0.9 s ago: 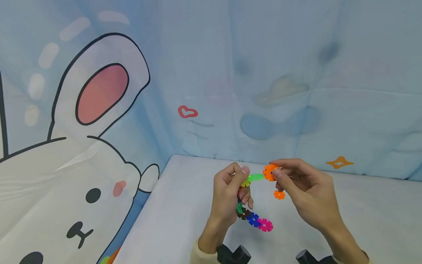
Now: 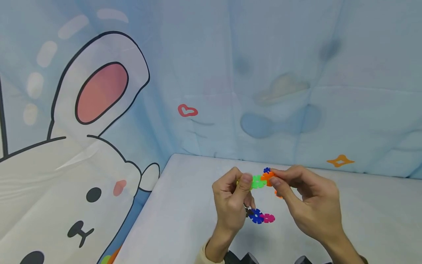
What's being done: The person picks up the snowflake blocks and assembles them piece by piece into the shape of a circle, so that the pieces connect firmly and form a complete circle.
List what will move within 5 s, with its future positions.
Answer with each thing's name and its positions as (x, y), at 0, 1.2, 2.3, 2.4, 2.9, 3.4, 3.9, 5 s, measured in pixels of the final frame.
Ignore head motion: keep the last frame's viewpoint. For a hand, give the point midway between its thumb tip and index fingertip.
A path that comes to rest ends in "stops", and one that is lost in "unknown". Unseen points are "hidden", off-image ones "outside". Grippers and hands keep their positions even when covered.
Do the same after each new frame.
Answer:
multicolored snowflake block chain: (249, 212) (244, 204) (245, 205) (246, 206) (249, 211) (251, 214) (256, 216) (248, 208)
orange snowflake block: (268, 178) (248, 166) (248, 164) (250, 165) (257, 170) (260, 173) (262, 176) (255, 172)
orange snowflake block: (278, 194) (278, 194) (275, 169) (277, 167) (275, 170) (273, 173) (273, 176) (266, 171)
left hand: (258, 181) (254, 170) (256, 164) (258, 164) (264, 170) (268, 173) (271, 175) (264, 171)
right hand: (283, 180) (286, 179) (285, 170) (286, 168) (286, 172) (284, 174) (283, 174) (318, 186)

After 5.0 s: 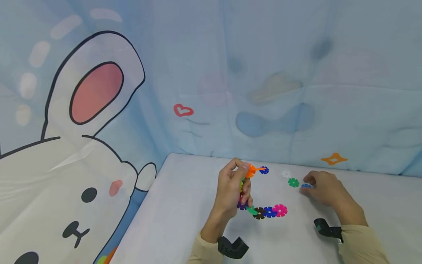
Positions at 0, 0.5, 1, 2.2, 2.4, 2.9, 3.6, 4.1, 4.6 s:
multicolored snowflake block chain: (243, 206) (240, 207) (241, 207) (249, 217) (252, 219) (246, 216) stops
orange snowflake block: (250, 171) (243, 172) (244, 173) (250, 182) (250, 182) (242, 178) stops
orange snowflake block: (259, 169) (253, 168) (253, 169) (261, 182) (262, 182) (257, 178) (244, 173) stops
light blue snowflake block: (307, 186) (307, 183) (281, 166) (273, 181) (273, 181) (266, 176) (251, 166) stops
dark blue snowflake block: (264, 170) (264, 170) (264, 170) (264, 170) (264, 170) (264, 170) (264, 170) (268, 179) (272, 187)
left hand: (258, 169) (251, 169) (254, 170) (261, 181) (262, 181) (266, 172) (254, 166) (254, 167) (258, 168)
right hand: (313, 184) (316, 182) (295, 163) (286, 179) (286, 179) (279, 171) (277, 172) (270, 178) (280, 187)

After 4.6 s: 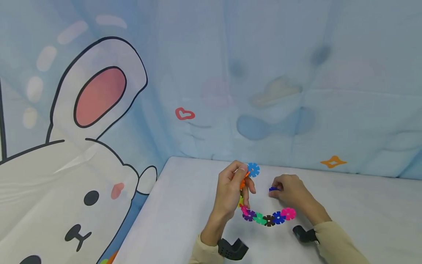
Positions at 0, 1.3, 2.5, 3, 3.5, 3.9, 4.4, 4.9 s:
dark blue snowflake block: (274, 189) (262, 176) (261, 173) (258, 174) (262, 173) stops
green snowflake block: (294, 185) (294, 185) hidden (294, 184) (296, 190) (290, 179) (278, 171) (275, 171)
right hand: (281, 190) (283, 176) (286, 171) (301, 184) (306, 190) (299, 176) (290, 167) (287, 168)

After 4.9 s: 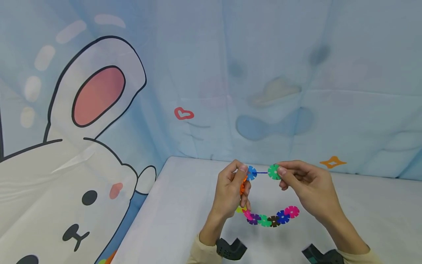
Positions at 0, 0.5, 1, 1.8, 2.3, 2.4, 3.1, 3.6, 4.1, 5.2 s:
multicolored snowflake block chain: (254, 219) (256, 218) (255, 216) (255, 214) (261, 223) (260, 223) (258, 225) (255, 215) (263, 217) (271, 219)
orange snowflake block: (243, 189) (248, 187) (249, 191) (245, 194) (243, 196) (242, 197) (241, 198) (238, 196) (239, 205) (247, 215)
orange snowflake block: (245, 181) (249, 183) (249, 188) (246, 188) (244, 188) (242, 189) (241, 190) (237, 188) (240, 195) hidden
light blue snowflake block: (251, 173) (253, 175) (253, 179) (254, 181) (249, 180) (247, 181) (245, 181) (240, 178) (241, 185) hidden
dark blue snowflake block: (261, 172) (262, 174) (262, 178) (263, 181) (257, 178) (255, 177) (253, 177) (243, 171) (244, 177) (255, 184)
green snowflake block: (274, 172) (272, 173) (274, 176) (273, 180) (266, 177) (264, 175) (262, 175) (250, 165) (250, 169) (259, 177)
white snowflake block: (286, 177) (286, 177) (286, 177) (286, 177) (286, 177) (286, 177) (287, 180) (288, 182) (274, 169) (268, 179)
left hand: (259, 172) (262, 175) (262, 179) (263, 180) (257, 176) (256, 175) (258, 169) (255, 168) (257, 170) (266, 176)
right hand: (287, 168) (287, 172) (288, 176) (287, 179) (295, 165) (302, 164) (298, 188) (297, 182) (286, 173) (278, 178)

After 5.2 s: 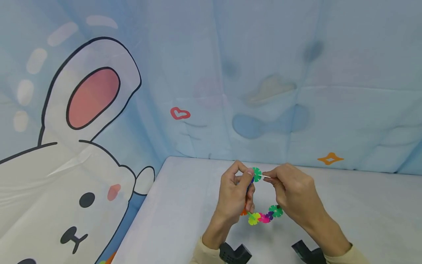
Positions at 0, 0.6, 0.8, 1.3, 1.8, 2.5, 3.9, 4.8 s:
multicolored snowflake block chain: (269, 216) (267, 205) (267, 204) (275, 208) (277, 210) (277, 210) (284, 198) (289, 214)
orange snowflake block: (245, 212) (236, 203) (235, 203) (237, 206) (240, 211) (240, 213) (251, 189) (264, 198)
orange snowflake block: hidden (234, 194) (232, 194) (234, 198) hidden hidden (250, 179) (264, 191)
light blue snowflake block: hidden (234, 183) (232, 182) (235, 187) (237, 195) hidden (249, 171) (266, 185)
dark blue snowflake block: (252, 181) (236, 174) (234, 173) (239, 179) (241, 189) (243, 192) (256, 165) (273, 182)
green snowflake block: (256, 175) (242, 166) (239, 165) (245, 170) (246, 178) (248, 182) (263, 159) (279, 182)
white snowflake block: (264, 176) (252, 164) (250, 164) (257, 170) (260, 178) (261, 182) (273, 161) (287, 184)
left hand: (263, 173) (250, 166) (247, 165) (251, 170) (253, 178) (253, 181) (255, 167) (273, 192)
right hand: (275, 174) (291, 161) (287, 168) (286, 172) (288, 178) (289, 181) (291, 163) (308, 187)

